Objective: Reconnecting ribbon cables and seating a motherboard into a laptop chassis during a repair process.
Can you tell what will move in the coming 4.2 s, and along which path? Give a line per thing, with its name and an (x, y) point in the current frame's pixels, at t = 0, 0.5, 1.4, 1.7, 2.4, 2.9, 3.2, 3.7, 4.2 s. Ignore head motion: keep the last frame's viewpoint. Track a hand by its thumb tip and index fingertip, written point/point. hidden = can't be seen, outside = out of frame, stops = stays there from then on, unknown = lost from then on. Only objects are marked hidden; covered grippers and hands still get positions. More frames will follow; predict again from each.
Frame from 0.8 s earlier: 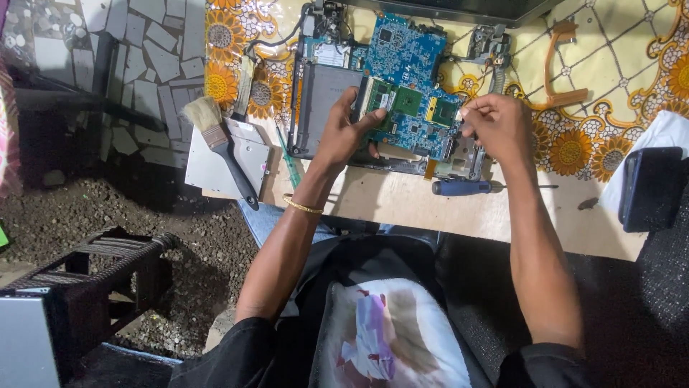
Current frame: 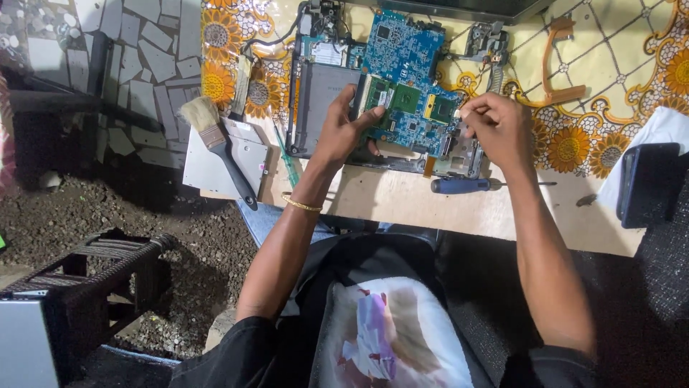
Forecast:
blue laptop motherboard: (408, 92) (408, 91) (416, 90) (427, 110) (474, 91) (455, 68) (434, 101) (424, 100) (430, 106)
left hand: (382, 110)/(376, 98) (383, 109)/(377, 95) (387, 107)/(385, 99) (430, 143)/(424, 120) (404, 108)/(407, 94) (434, 143)/(437, 121) (452, 169)/(444, 153) (364, 158)/(363, 148) (383, 136)/(376, 113)
right hand: (468, 116)/(464, 114) (464, 121)/(460, 110) (471, 111)/(482, 94) (467, 108)/(468, 92) (622, 63)/(549, 59) (511, 58)/(517, 47) (452, 62)/(473, 52) (438, 65)/(455, 53) (447, 69)/(461, 57)

